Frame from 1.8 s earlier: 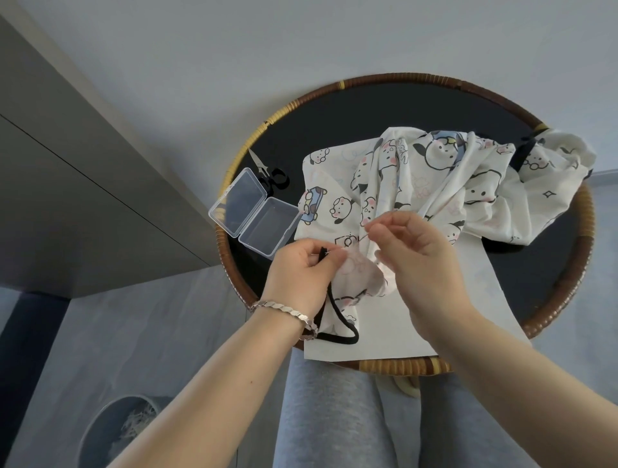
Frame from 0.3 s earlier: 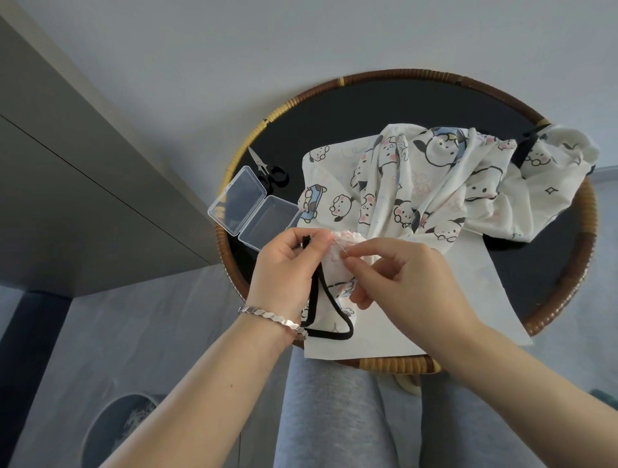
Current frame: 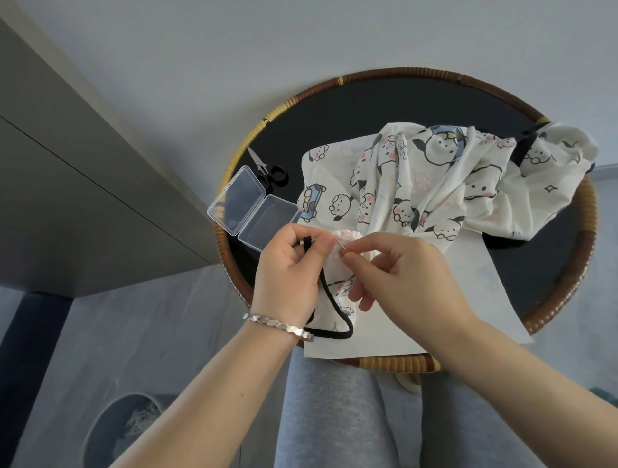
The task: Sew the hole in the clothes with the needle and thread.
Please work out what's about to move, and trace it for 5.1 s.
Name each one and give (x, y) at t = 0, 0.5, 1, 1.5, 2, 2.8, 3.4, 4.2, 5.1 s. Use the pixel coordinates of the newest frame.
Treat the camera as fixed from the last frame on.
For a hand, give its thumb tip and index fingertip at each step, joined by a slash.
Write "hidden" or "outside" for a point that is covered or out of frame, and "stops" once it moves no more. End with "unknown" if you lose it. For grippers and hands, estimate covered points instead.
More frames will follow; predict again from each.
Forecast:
sewing needle with pale thread: (340, 246) (349, 255) (359, 259) (380, 202) (378, 209) (350, 247) (347, 247) stops
left hand: (333, 230)/(335, 236) (345, 242)/(351, 247) (359, 268)/(366, 271) (356, 241)/(362, 250) (337, 244)/(342, 249) (328, 236)/(341, 243) (333, 236)/(344, 245) (345, 245)/(349, 244) (343, 247)/(347, 247)
right hand: (343, 249)/(335, 258) (347, 271)/(338, 261) (362, 261)/(341, 267) (384, 203)/(373, 201) (389, 217)/(372, 209) (354, 250)/(351, 255) (356, 249)/(351, 256) (349, 256)/(344, 262) (347, 258)/(338, 248)

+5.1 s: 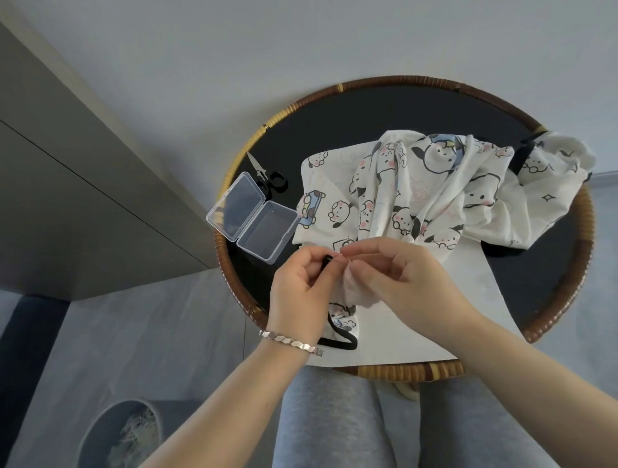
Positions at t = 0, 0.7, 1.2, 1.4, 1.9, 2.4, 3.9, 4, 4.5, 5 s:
sewing needle with pale thread: (344, 256) (360, 236) (386, 244) (355, 253) (357, 270) (359, 256) (346, 279) (347, 279) (388, 218) (359, 242)
left hand: (342, 255)/(346, 255) (332, 252)/(334, 269) (330, 253)/(333, 255) (338, 258)/(343, 259) (326, 269)/(327, 267) (325, 267)/(328, 263) (343, 274)/(360, 278) (346, 280)/(364, 279) (348, 279)/(357, 281) (333, 268)/(341, 269)
right hand: (346, 266)/(337, 257) (363, 236)/(356, 233) (394, 245)/(378, 244) (363, 258)/(352, 258) (359, 275)/(350, 278) (360, 260)/(353, 260) (345, 279)/(348, 263) (346, 276)/(347, 260) (388, 214)/(384, 219) (363, 239)/(351, 245)

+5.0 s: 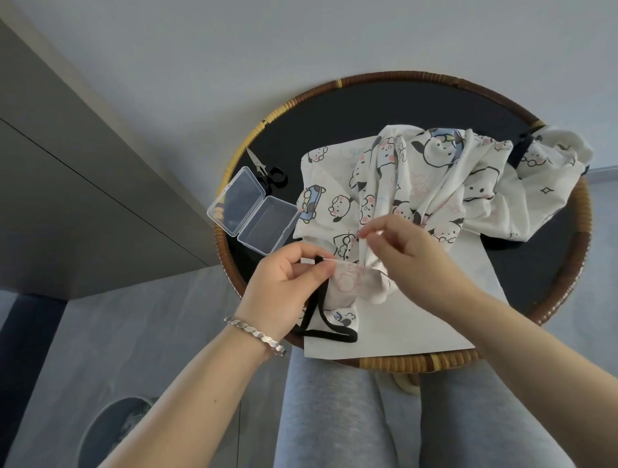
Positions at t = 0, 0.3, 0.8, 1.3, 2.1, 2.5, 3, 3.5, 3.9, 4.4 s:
sewing needle with pale thread: (360, 234) (347, 264) (352, 258) (351, 261) (354, 257) (351, 257) (342, 243) (347, 249) (376, 199) (346, 240)
left hand: (336, 261)/(344, 261) (331, 265)/(336, 260) (333, 268)/(335, 273) (330, 264)/(339, 258) (332, 258)/(344, 258) (331, 259)/(345, 259) (346, 256)/(347, 249) (355, 260)/(350, 245) (332, 241)/(332, 245) (317, 239)/(321, 234)
right hand: (364, 231)/(353, 238) (336, 274)/(339, 280) (344, 270)/(348, 281) (364, 243)/(349, 266) (357, 254)/(350, 271) (349, 256)/(354, 278) (348, 244)/(337, 243) (349, 249)/(342, 253) (378, 197)/(368, 202) (356, 246)/(340, 246)

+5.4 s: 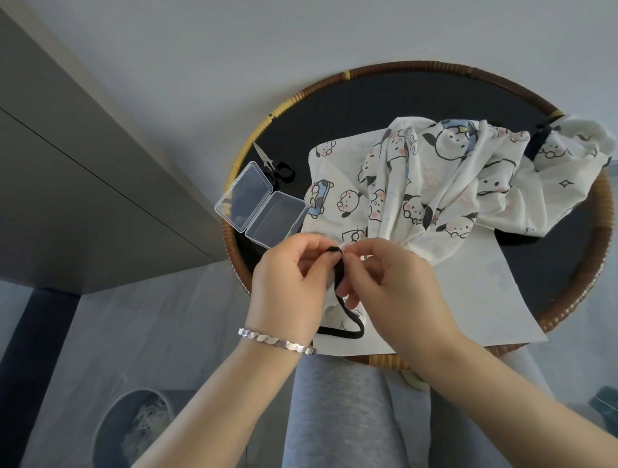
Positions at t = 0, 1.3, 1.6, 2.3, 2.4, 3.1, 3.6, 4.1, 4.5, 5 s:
sewing needle with pale thread: (343, 252) (344, 257) (363, 227) (372, 207) (353, 235) (369, 231) (346, 228) (355, 224) (352, 233) (351, 240)
left hand: (337, 249)/(346, 246) (354, 269)/(331, 263) (362, 263)/(349, 249) (354, 271)/(352, 254) (349, 263)/(350, 252) (339, 235)/(343, 234) (345, 240)/(352, 231) (332, 240)/(337, 233) (339, 250)/(347, 241) (339, 252)/(347, 244)
right hand: (342, 252)/(334, 261) (340, 260)/(333, 265) (358, 228)/(357, 232) (372, 209)/(366, 210) (352, 238)/(351, 234) (348, 239)/(354, 252) (350, 245)/(325, 254) (377, 230)/(348, 226) (370, 232)/(348, 233) (361, 239)/(349, 243)

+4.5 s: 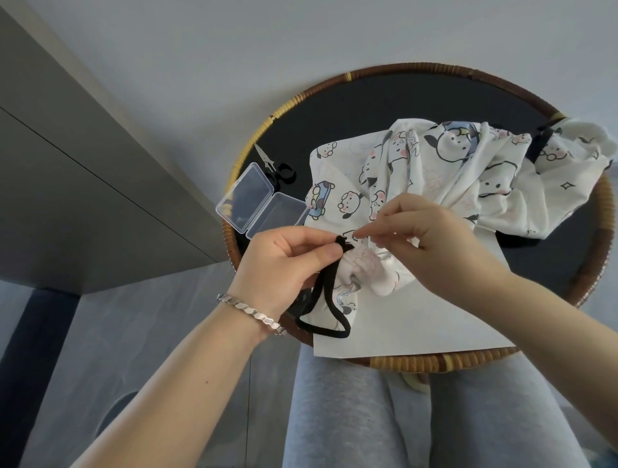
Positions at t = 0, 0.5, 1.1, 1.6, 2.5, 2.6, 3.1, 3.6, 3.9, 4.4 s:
sewing needle with pale thread: (353, 235) (352, 243) (360, 241) (366, 249) (366, 249) (368, 250) (370, 249) (367, 248) (364, 237) (356, 264)
left hand: (340, 252)/(348, 243) (340, 254)/(348, 246) (349, 252)/(360, 250) (346, 243)/(359, 245) (350, 257)/(354, 256) (352, 254)/(356, 252) (354, 252)/(364, 252) (363, 260)/(364, 264) (360, 259)/(361, 264) (359, 265)/(360, 269)
right hand: (371, 234)/(349, 235) (362, 241)/(350, 245) (365, 249)/(354, 252) (353, 257)/(353, 264) (355, 260)/(352, 261) (358, 266)/(354, 264) (356, 270)/(355, 272) (364, 263)/(352, 258) (368, 249)/(361, 240) (360, 264)/(355, 263)

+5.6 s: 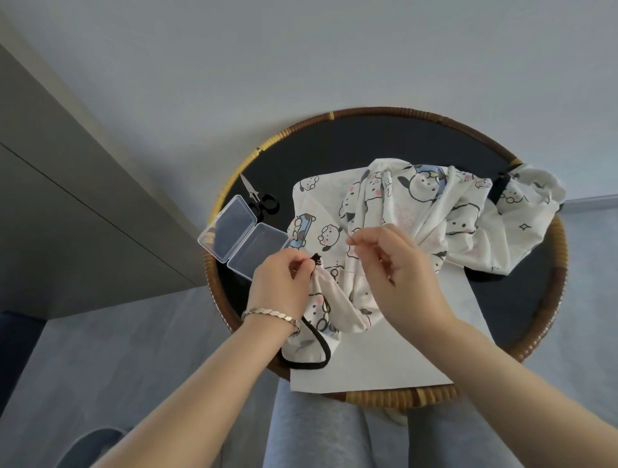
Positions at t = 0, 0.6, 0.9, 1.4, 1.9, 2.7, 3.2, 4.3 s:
sewing needle with pale thread: (350, 240) (342, 279) (341, 279) (337, 284) (350, 285) (395, 231) (356, 277) (348, 291)
left hand: (309, 254)/(315, 259) (330, 264)/(334, 262) (334, 268)/(338, 269) (328, 276)/(334, 275) (343, 293)/(352, 297) (330, 289)/(343, 287) (328, 287)/(345, 288) (347, 295)/(351, 295)
right hand: (358, 243)/(341, 241) (343, 281)/(338, 288) (343, 280)/(340, 291) (337, 289)/(327, 289) (347, 289)/(333, 289) (397, 234)/(391, 231) (371, 280)/(351, 278) (365, 287)/(347, 284)

